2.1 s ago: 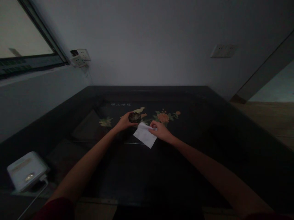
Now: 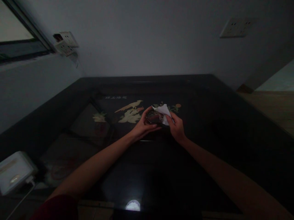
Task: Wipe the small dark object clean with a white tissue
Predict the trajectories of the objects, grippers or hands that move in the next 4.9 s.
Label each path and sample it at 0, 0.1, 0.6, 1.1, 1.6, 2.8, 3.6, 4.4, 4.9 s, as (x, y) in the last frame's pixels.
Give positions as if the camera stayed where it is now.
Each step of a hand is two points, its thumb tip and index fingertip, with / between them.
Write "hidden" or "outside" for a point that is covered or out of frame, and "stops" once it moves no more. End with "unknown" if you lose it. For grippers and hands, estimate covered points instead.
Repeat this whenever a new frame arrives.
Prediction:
white tissue: (164, 113) (165, 113) (158, 113) (149, 121) (152, 121) (154, 122) stops
left hand: (157, 127)/(151, 107) (154, 124)/(150, 107) (144, 111)/(151, 110) (142, 109)/(155, 113) (145, 110)/(155, 111) (147, 113)/(152, 110) stops
right hand: (167, 116)/(163, 116) (169, 114)/(166, 116) (164, 120)/(157, 114) (152, 132)/(145, 122) (153, 131)/(146, 124) (154, 128)/(151, 125) (152, 132)/(151, 127) (152, 131)/(151, 130) (155, 128)/(151, 127)

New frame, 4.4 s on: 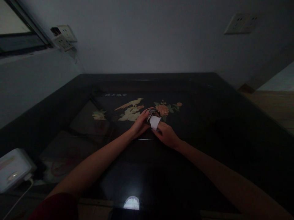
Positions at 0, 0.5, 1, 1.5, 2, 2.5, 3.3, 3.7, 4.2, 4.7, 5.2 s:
left hand: (150, 112)/(153, 109) (149, 112)/(153, 109) (150, 112)/(155, 112) (153, 116)/(155, 112) (149, 112)/(152, 111) (150, 112)/(153, 112) (149, 113)/(154, 111) (149, 112)/(153, 112) (149, 112)/(152, 112) (149, 112)/(152, 111) (152, 114)/(154, 112)
right hand: (153, 130)/(151, 128) (156, 127)/(152, 125) (157, 126)/(151, 124) (154, 127)/(151, 126) (158, 125)/(152, 121) (154, 127)/(150, 124) (156, 125)/(151, 123) (156, 127)/(149, 123) (151, 131)/(149, 123) (156, 126)/(151, 121) (154, 128)/(149, 125)

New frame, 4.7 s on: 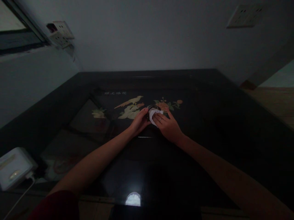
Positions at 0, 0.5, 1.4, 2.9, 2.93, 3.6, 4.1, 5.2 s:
right hand: (157, 123)/(151, 118) (154, 125)/(150, 123) (153, 124)/(150, 121) (151, 127)/(150, 122) stops

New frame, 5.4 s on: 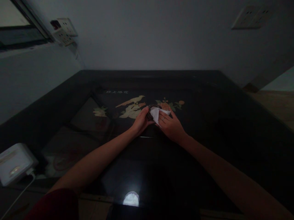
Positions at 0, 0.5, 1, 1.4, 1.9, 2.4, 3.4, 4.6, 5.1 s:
right hand: (156, 124)/(154, 118) (153, 126)/(149, 120) (157, 124)/(154, 120) (155, 124)/(152, 120) (154, 124)/(152, 123) (160, 122)/(154, 118) (160, 123)/(155, 120) (160, 125)/(156, 124) (160, 124)/(155, 124)

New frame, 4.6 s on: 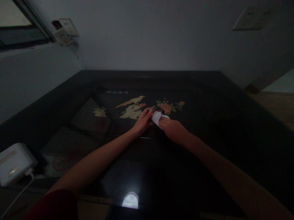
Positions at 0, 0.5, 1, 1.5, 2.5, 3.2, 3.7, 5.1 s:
left hand: (153, 110)/(155, 110) (154, 110)/(155, 110) (153, 111)/(155, 109) (153, 110)/(154, 109) (153, 110)/(155, 109) (153, 109)/(154, 109) (152, 109)/(154, 109) (148, 106)/(154, 108)
right hand: (160, 126)/(156, 125) (160, 125)/(155, 125) (155, 124)/(154, 127) (162, 123)/(156, 119) (159, 127)/(155, 127) (156, 126)/(152, 126) (156, 125)/(153, 125) (160, 122)/(154, 117)

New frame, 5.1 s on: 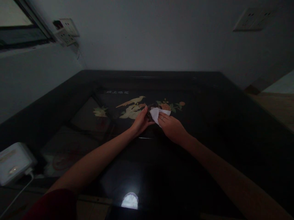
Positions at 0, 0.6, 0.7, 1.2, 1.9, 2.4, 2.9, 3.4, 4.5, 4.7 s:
left hand: (149, 107)/(154, 108) (157, 120)/(158, 110) (157, 120)/(158, 111) (151, 109)/(155, 109) (148, 107)/(154, 108) (153, 110)/(156, 110) (149, 108)/(154, 108) stops
right hand: (160, 123)/(155, 118) (159, 118)/(156, 121) (159, 118)/(156, 121) (156, 122)/(154, 124) (161, 123)/(154, 117) (156, 125)/(153, 123) (157, 125)/(151, 119) (159, 122)/(154, 119) stops

